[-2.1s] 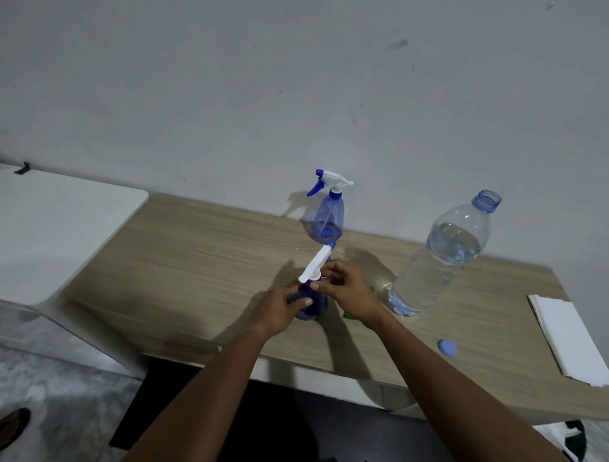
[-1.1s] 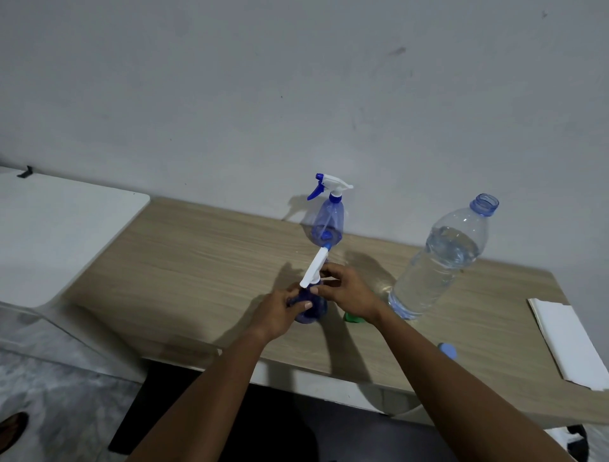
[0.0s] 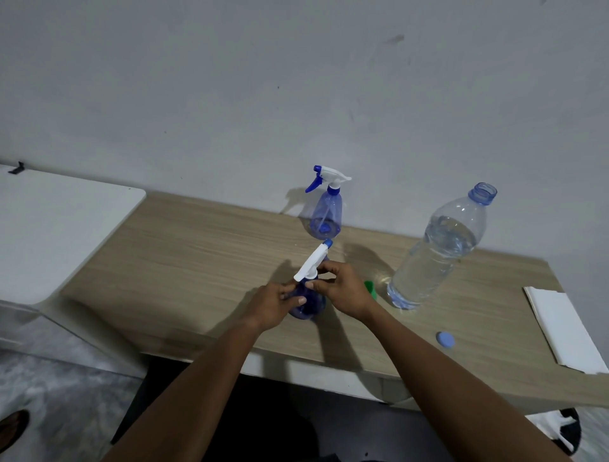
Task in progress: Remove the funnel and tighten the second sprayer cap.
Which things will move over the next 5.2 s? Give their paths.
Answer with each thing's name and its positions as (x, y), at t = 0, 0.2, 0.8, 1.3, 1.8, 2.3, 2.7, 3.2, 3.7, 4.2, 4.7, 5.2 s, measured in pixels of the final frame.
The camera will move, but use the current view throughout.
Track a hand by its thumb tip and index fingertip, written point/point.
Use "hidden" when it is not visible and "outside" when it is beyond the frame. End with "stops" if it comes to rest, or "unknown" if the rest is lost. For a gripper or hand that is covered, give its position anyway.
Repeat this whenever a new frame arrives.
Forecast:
round blue spray bottle with white trigger head: (307, 293) (308, 296) (314, 309) (308, 341) (309, 350) (307, 354) (307, 351) (309, 347) (309, 344) (308, 345) (307, 337) (305, 338)
left hand: (303, 300)/(307, 287) (303, 305)/(307, 292) (314, 310)/(316, 299) (312, 338)/(311, 328) (310, 345)/(309, 339) (309, 349)/(305, 345) (309, 347)/(305, 342) (310, 342)/(307, 338) (310, 340)/(308, 336) (308, 341)/(307, 336) (306, 342)/(307, 326) (302, 345)/(303, 326)
right hand: (310, 283)/(306, 272) (309, 289)/(307, 278) (317, 283)/(327, 272) (307, 306)/(310, 293) (304, 318)/(306, 308) (301, 320)/(303, 313) (302, 317)/(304, 314) (302, 315)/(305, 309) (303, 314)/(306, 307) (304, 315)/(307, 307) (299, 315)/(303, 286) (300, 322)/(304, 289)

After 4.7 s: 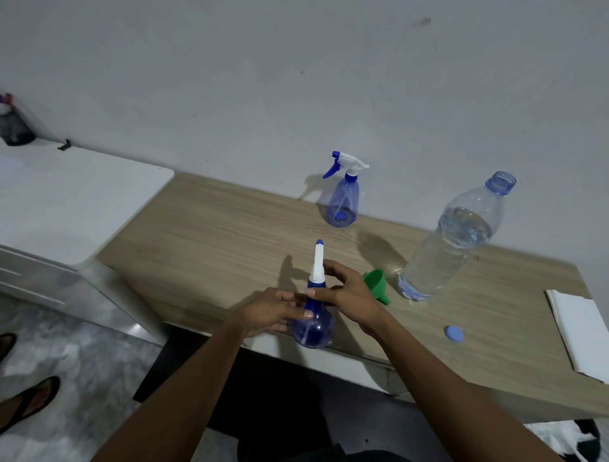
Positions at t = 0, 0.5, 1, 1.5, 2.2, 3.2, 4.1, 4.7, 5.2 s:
round blue spray bottle with white trigger head: (313, 313) (311, 315) (317, 324) (328, 331) (335, 328) (332, 297) (330, 277) (333, 265) (333, 270)
left hand: (312, 318)/(314, 304) (307, 321)/(310, 304) (310, 333)/(314, 324) (321, 325)/(319, 336) (331, 330)/(330, 333) (333, 311)/(334, 298) (326, 297)/(332, 283) (335, 286)/(332, 264) (328, 290)/(338, 276)
right hand: (307, 292)/(312, 265) (307, 299)/(313, 269) (310, 284)/(309, 279) (327, 280)/(324, 288) (333, 278)/(333, 280) (328, 263)/(331, 264) (338, 248)/(327, 238) (335, 238)/(335, 226) (340, 239)/(328, 227)

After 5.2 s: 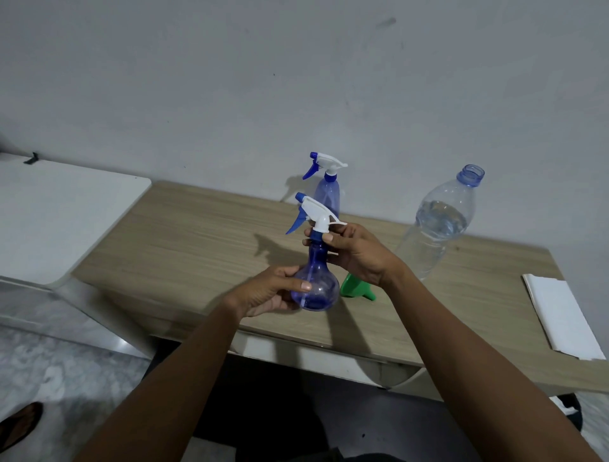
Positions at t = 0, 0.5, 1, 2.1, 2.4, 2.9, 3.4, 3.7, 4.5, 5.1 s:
round blue spray bottle with white trigger head: (316, 271) (316, 265) (312, 263) (305, 261) (302, 265) (306, 271) (307, 272) (307, 269) (301, 263) (302, 259)
left hand: (312, 291)/(321, 276) (312, 283)/(321, 272) (314, 285)/(311, 262) (311, 286)/(293, 256) (303, 292)/(296, 261) (306, 299)/(304, 268) (307, 298)/(305, 267) (309, 294)/(305, 263) (299, 288)/(300, 260) (301, 281)/(301, 255)
right hand: (321, 239)/(309, 228) (311, 227)/(304, 215) (309, 225)/(317, 214) (304, 238)/(313, 232) (310, 241)/(307, 230) (315, 247)/(304, 236) (315, 248)/(304, 240) (303, 245)/(309, 237) (306, 242)/(320, 235) (305, 231)/(304, 224)

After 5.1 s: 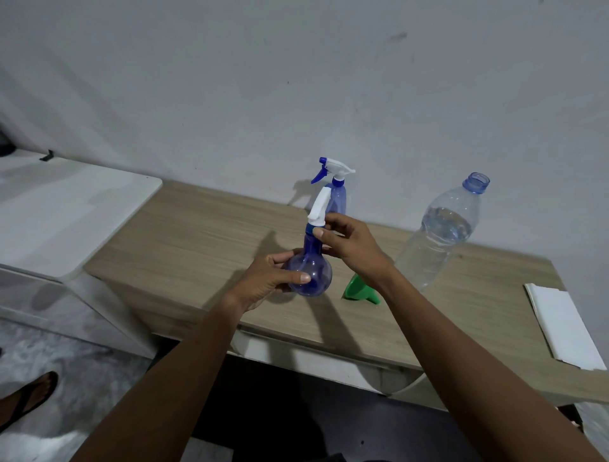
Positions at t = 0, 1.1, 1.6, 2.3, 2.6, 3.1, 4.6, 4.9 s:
round blue spray bottle with white trigger head: (311, 259) (302, 314) (302, 317) (306, 322) (309, 321) (308, 325) (324, 340) (325, 333)
left hand: (310, 281)/(309, 256) (306, 322)/(305, 316) (306, 332)/(302, 315) (311, 338)/(307, 319) (302, 346)/(307, 323) (300, 356)/(310, 320) (306, 354)/(319, 330) (309, 345)/(320, 321)
right hand: (315, 232)/(314, 226) (298, 282)/(304, 283) (297, 287)/(300, 282) (301, 294)/(304, 287) (306, 298)/(305, 283) (305, 311)/(305, 281) (322, 335)/(319, 302) (324, 329)/(320, 296)

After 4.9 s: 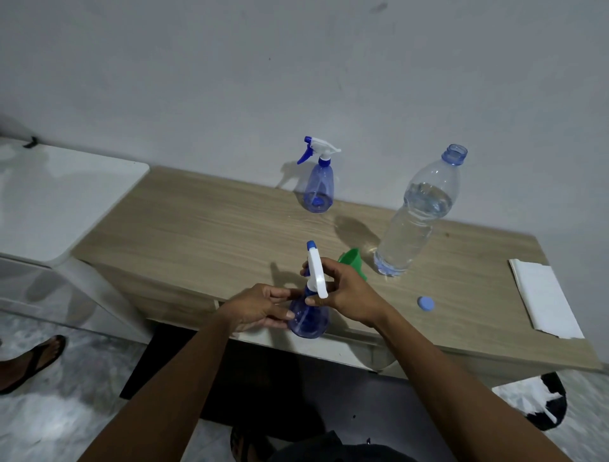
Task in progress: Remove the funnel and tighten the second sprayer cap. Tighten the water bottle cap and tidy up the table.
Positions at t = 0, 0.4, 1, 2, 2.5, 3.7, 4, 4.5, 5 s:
round blue spray bottle with white trigger head: (310, 308) (312, 295) (313, 290) (315, 295) (311, 295) (311, 252) (332, 206) (347, 194) (360, 182)
left hand: (295, 319)/(306, 297) (297, 307)/(304, 281) (297, 302)/(304, 281) (301, 303)/(310, 296) (296, 302)/(305, 294) (298, 258)/(302, 251) (322, 221)/(325, 210) (338, 212)/(338, 206) (350, 208)/(348, 200)
right hand: (308, 303)/(305, 271) (313, 294)/(307, 257) (310, 287)/(304, 251) (303, 285)/(302, 260) (302, 287)/(303, 263) (311, 243)/(314, 219) (334, 204)/(340, 189) (353, 203)/(357, 187) (354, 251)/(353, 239)

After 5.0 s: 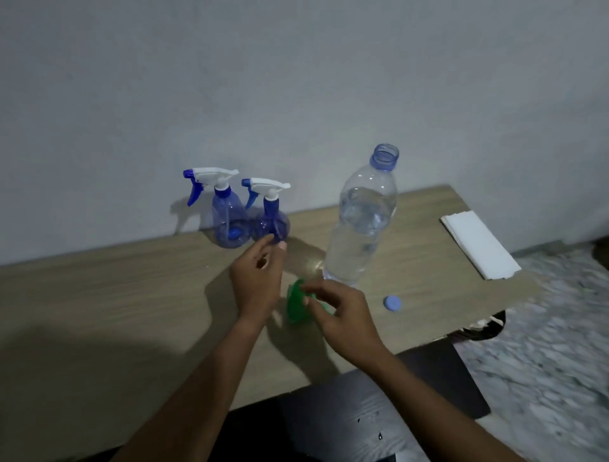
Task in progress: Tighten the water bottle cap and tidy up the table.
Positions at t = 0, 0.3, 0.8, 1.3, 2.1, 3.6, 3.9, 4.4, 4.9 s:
green plastic funnel: (299, 304) (299, 304) (299, 304) (299, 304) (299, 304) (314, 259) (324, 220) (322, 214) (333, 216)
large clear plastic water bottle: (360, 221) (360, 221) (377, 230) (379, 228) (376, 229) (369, 198) (366, 163) (357, 151) (357, 156)
light blue bottle cap: (392, 303) (396, 302) (424, 186) (393, 154) (390, 157) (385, 127) (377, 100) (362, 90) (354, 91)
left hand: (281, 246)/(274, 234) (392, 239)/(332, 206) (412, 213)/(339, 188) (403, 211)/(346, 174) (391, 212)/(344, 176) (321, 271)/(303, 258) (334, 223)/(315, 222) (326, 224)/(312, 218) (378, 240)/(356, 227)
right hand: (308, 300)/(300, 285) (385, 306)/(387, 287) (422, 195)/(419, 178) (396, 156)/(376, 147) (378, 163)/(395, 154) (353, 228)/(363, 201) (349, 188)/(362, 166) (339, 180)/(355, 150) (410, 211)/(417, 193)

